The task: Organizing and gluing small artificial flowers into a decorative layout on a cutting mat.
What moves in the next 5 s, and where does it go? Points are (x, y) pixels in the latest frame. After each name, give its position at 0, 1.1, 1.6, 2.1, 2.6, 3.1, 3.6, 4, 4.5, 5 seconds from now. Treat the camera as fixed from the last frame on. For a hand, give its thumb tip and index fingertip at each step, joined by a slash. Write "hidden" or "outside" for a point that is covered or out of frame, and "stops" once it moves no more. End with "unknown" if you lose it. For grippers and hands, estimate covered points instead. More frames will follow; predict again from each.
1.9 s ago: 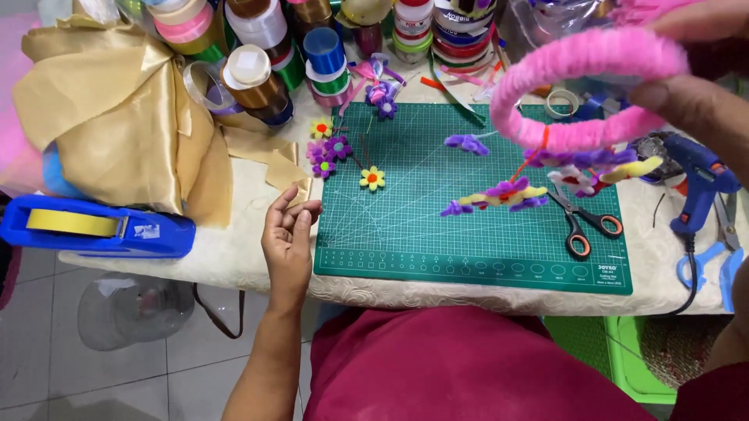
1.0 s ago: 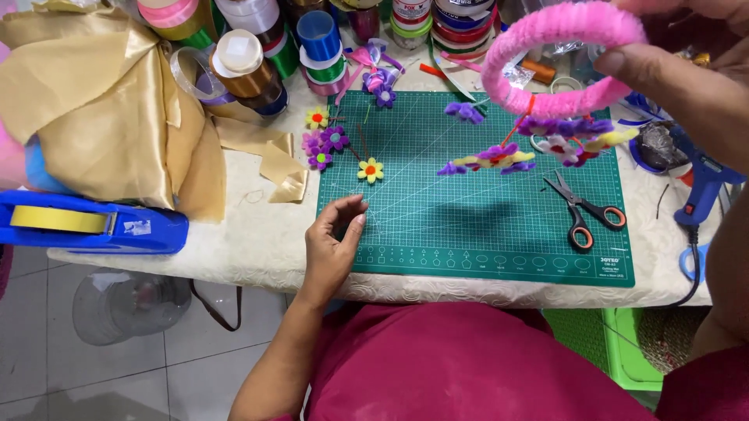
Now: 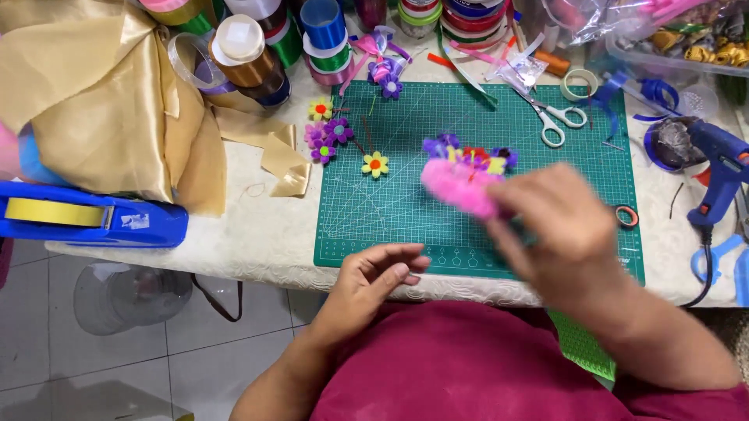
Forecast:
pink fuzzy ring with hanging flowers: (466, 178) (403, 230) (405, 232) (433, 223) (433, 221) (421, 190) (436, 118) (460, 121) (450, 106) (436, 109)
left hand: (405, 265)/(419, 246) (352, 262)/(352, 243) (368, 284)/(345, 233) (405, 273)/(381, 238) (421, 269)/(410, 262) (372, 205)/(378, 215) (397, 106)/(425, 63) (365, 130)/(357, 65) (343, 151)/(370, 143) (381, 168)/(374, 142)
right hand: (482, 203)/(492, 189) (476, 223)/(471, 219) (523, 184)/(523, 193) (540, 191)/(542, 199) (566, 190)/(558, 205) (467, 119)/(460, 100) (466, 65)/(444, 41) (499, 79)/(504, 50) (471, 47)/(468, 48) (452, 47)/(452, 49)

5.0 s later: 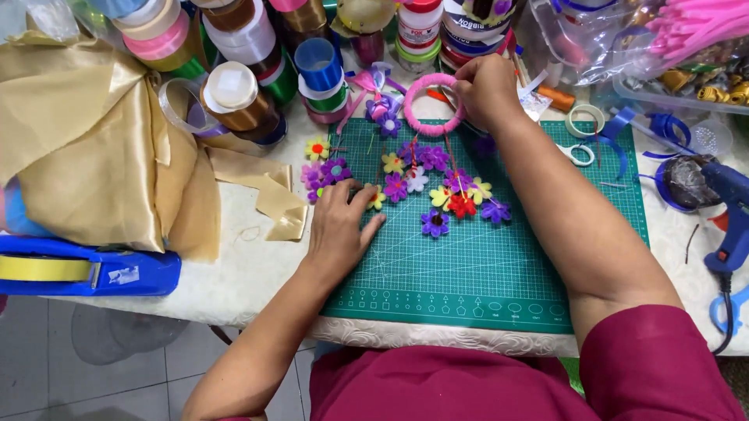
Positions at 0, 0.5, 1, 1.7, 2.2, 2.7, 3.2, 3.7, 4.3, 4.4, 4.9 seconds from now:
purple flower with green center and stem: (318, 193) (318, 193) (318, 193) (318, 193) (318, 193) (318, 193) hidden hidden hidden hidden (575, 227)
yellow flower with red center: (317, 147) (317, 147) (317, 147) (317, 147) (317, 147) (317, 147) hidden hidden hidden hidden (555, 213)
light pink flower: (310, 174) (310, 174) (310, 174) hidden hidden hidden hidden hidden hidden hidden (570, 224)
left hand: (381, 213)/(373, 187) (385, 211)/(401, 195) (430, 164)/(439, 159) (362, 124)/(364, 120) (348, 146)/(345, 132) (311, 147)/(313, 140) (311, 144)/(316, 145) (310, 143)/(311, 151) (341, 152)/(345, 144) (341, 152)/(345, 144) (373, 149)/(375, 143)
right hand: (453, 84)/(453, 86) (510, 177)/(499, 171) (490, 198)/(481, 191) (511, 215)/(519, 211) unknown

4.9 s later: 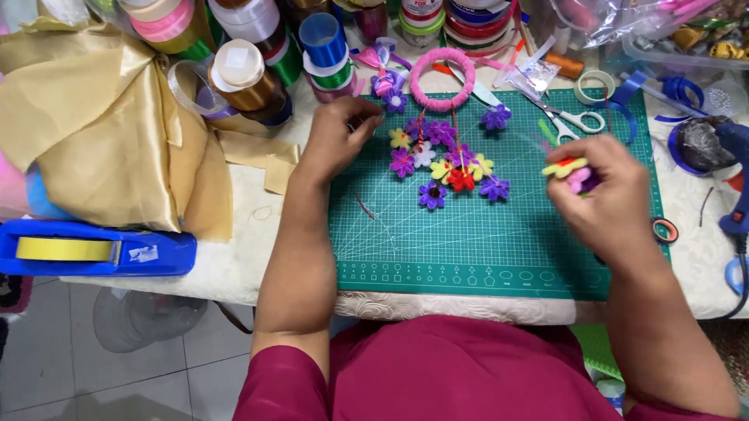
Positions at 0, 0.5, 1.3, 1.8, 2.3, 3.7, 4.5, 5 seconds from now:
pink fuzzy ring with hanging flowers: (445, 122) (445, 122) (445, 122) (445, 122) (445, 122) (436, 123) (423, 130) (425, 138)
purple flower with green center and stem: (582, 182) hidden hidden hidden hidden hidden hidden (549, 171)
yellow flower with red center: (562, 168) (528, 183) (526, 178) (526, 178) (526, 178) (526, 178) (526, 178) (511, 165)
light pink flower: (577, 179) hidden hidden hidden hidden hidden hidden (532, 176)
violet flower with white center: (396, 102) (396, 102) (396, 102) (391, 98) hidden (337, 110) stops
left hand: (378, 119)/(380, 113) (385, 115)/(388, 107) (387, 75)/(395, 76) (391, 104)/(381, 86) (352, 105)/(351, 94) (406, 112)/(421, 113) (423, 127)/(421, 115) (422, 127)/(425, 124)
right hand: (555, 178)/(547, 161) (519, 195)/(529, 170) (524, 193)/(531, 167) (530, 191)/(533, 167) (530, 192)/(532, 168) (504, 196)/(522, 163) (516, 194)/(520, 177) (539, 185)/(544, 155)

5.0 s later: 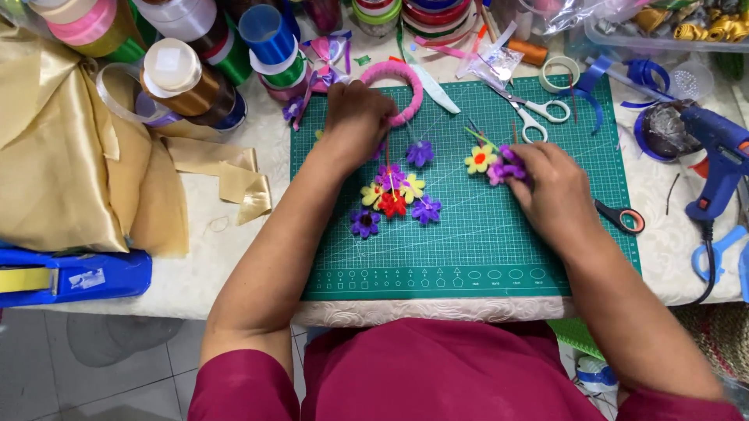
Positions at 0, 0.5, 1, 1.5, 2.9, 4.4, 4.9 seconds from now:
purple flower with green center and stem: (515, 167) (514, 164) (527, 162) (473, 166) (473, 155) (448, 149) (450, 147)
yellow flower with red center: (480, 159) (476, 135) stops
light pink flower: (499, 173) (508, 148) stops
purple flower with light blue center: (509, 157) (518, 135) stops
left hand: (385, 124)/(388, 121) (446, 234)/(438, 213) (473, 217)/(465, 191) (461, 161)/(463, 156) (428, 166)/(428, 156) stops
right hand: (506, 182)/(510, 151) (509, 173)/(522, 156) (529, 155)/(537, 152) (479, 164)/(482, 156) (471, 157)/(469, 149) (457, 151)/(448, 145) (460, 148)/(449, 144)

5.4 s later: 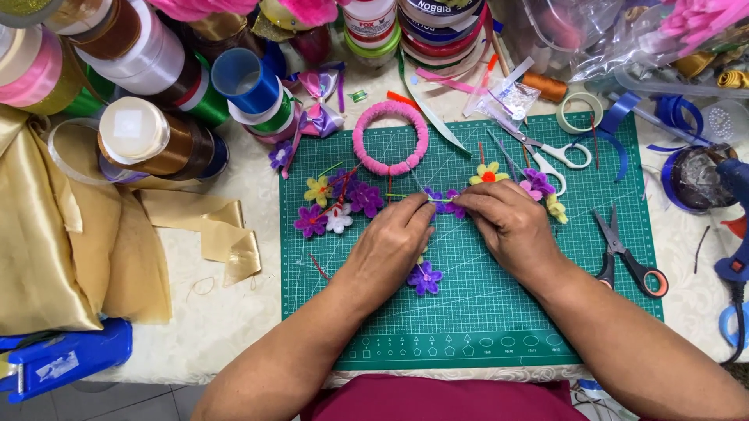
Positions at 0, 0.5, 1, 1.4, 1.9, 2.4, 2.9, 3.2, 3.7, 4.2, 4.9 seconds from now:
black and orange scissors: (621, 255) (621, 255) (621, 255) (621, 255) (621, 255) (608, 265) (620, 291) (548, 337) (543, 337) (541, 339) (527, 338)
purple flower with green center and stem: (454, 203) (452, 202) (452, 202) (453, 204) (460, 201) (527, 234) (530, 243) (574, 273) (587, 299) (575, 302) (554, 261)
left hand: (431, 227)/(433, 208) (425, 223)/(429, 204) (420, 203)/(422, 201) (420, 193)/(420, 200) (410, 202)/(414, 211) (476, 262)/(475, 266) (492, 267)/(493, 273) (518, 286)/(520, 291) (533, 303)/(530, 310) (528, 303)/(527, 311) (509, 301)/(511, 309)
right hand: (469, 204)/(457, 201) (466, 206)/(450, 203) (463, 208)/(442, 204) (462, 211)/(443, 206) (636, 280)/(656, 268) (612, 294)/(638, 288) (617, 322)/(638, 309) (537, 380)/(563, 362) (529, 368)/(565, 372) (534, 365)/(563, 388) (521, 359)/(554, 390)

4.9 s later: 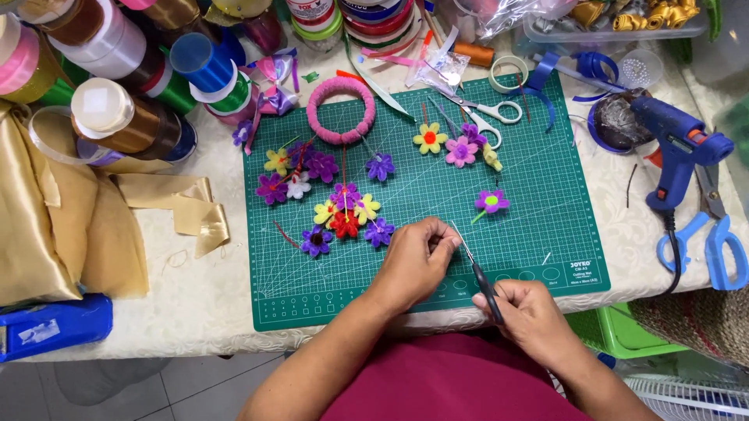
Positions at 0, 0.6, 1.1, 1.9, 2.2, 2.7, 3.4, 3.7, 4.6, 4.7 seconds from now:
black and orange scissors: (481, 278) (498, 293) (497, 291) (547, 200) stops
yellow flower with red center: (429, 138) (429, 138) (429, 138) (426, 133) (381, 148) (416, 207) (409, 166) (410, 167) (401, 164) (402, 165)
left hand: (455, 238)/(458, 247) (263, 118)/(273, 113) (382, 120)/(386, 120) (416, 132)/(418, 99) (377, 142)/(381, 136) (403, 205)/(403, 200) (371, 176)/(375, 167) (377, 185)/(377, 166) (387, 193)/(383, 166) (387, 194)/(383, 167)
right hand: (476, 297)/(507, 321) (491, 323)/(491, 331) (492, 320)/(490, 330) (549, 225)/(578, 213) (537, 219)/(544, 207) (425, 208)/(420, 185) (410, 169)/(409, 148) (410, 173)/(409, 153) (403, 164)/(398, 155) (404, 164)/(400, 157)

